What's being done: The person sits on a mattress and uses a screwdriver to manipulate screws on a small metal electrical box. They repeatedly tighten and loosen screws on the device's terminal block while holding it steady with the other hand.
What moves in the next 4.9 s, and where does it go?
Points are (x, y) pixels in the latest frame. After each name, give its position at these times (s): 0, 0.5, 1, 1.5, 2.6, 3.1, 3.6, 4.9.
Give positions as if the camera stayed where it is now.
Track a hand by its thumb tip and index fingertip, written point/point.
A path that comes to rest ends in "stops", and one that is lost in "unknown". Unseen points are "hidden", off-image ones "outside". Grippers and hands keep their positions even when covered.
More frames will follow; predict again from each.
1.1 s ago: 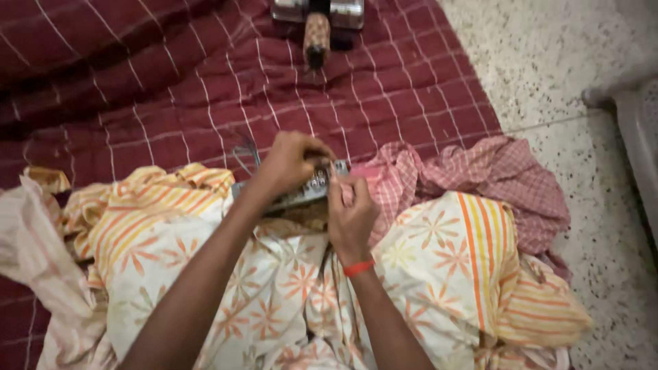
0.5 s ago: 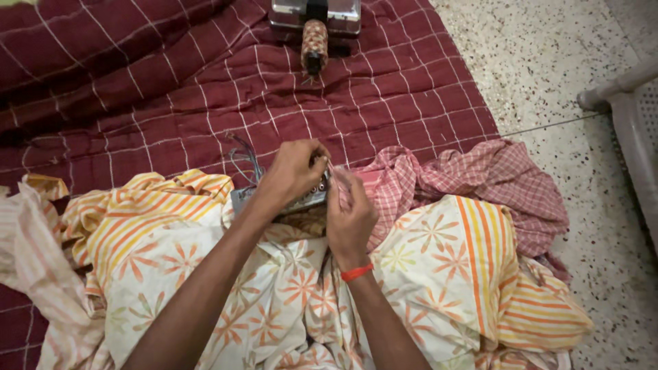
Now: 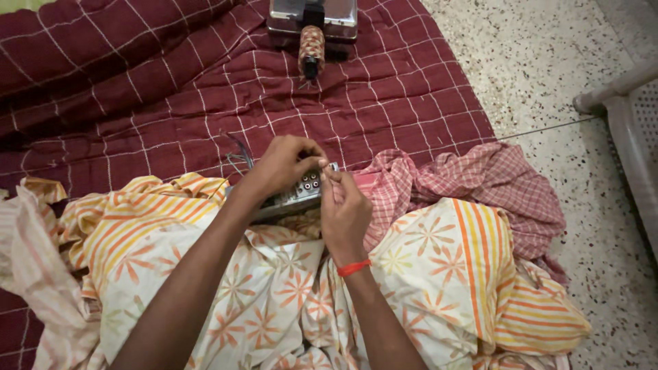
small pink-handled screwdriver: (333, 183) (327, 178) (331, 182) (331, 183) (329, 178) (327, 171) (334, 181) (338, 179)
left hand: (321, 161)/(323, 156) (317, 150)/(317, 149) (323, 155)/(323, 153) (324, 158)/(326, 154) (326, 149)/(320, 147) (321, 140)/(314, 141) (327, 155)/(323, 150) (324, 160)/(329, 152)
right hand: (326, 176)/(328, 172) (327, 182)/(327, 162) (329, 187)/(329, 169) (330, 195)/(331, 176) (327, 184)/(328, 164) (326, 183)/(328, 158) (327, 179)/(334, 179) (334, 177)/(338, 165)

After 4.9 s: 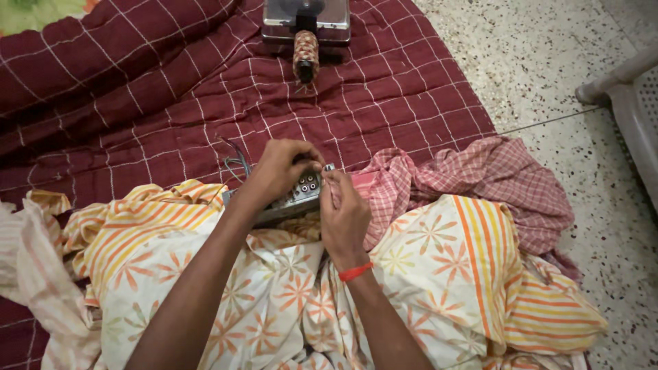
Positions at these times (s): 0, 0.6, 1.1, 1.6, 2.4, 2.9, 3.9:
left hand: (316, 166)/(321, 157) (310, 151)/(313, 148) (314, 164)/(316, 158) (314, 165)/(317, 159) (316, 162)/(320, 156) (315, 163)/(319, 157) (320, 156)/(320, 154)

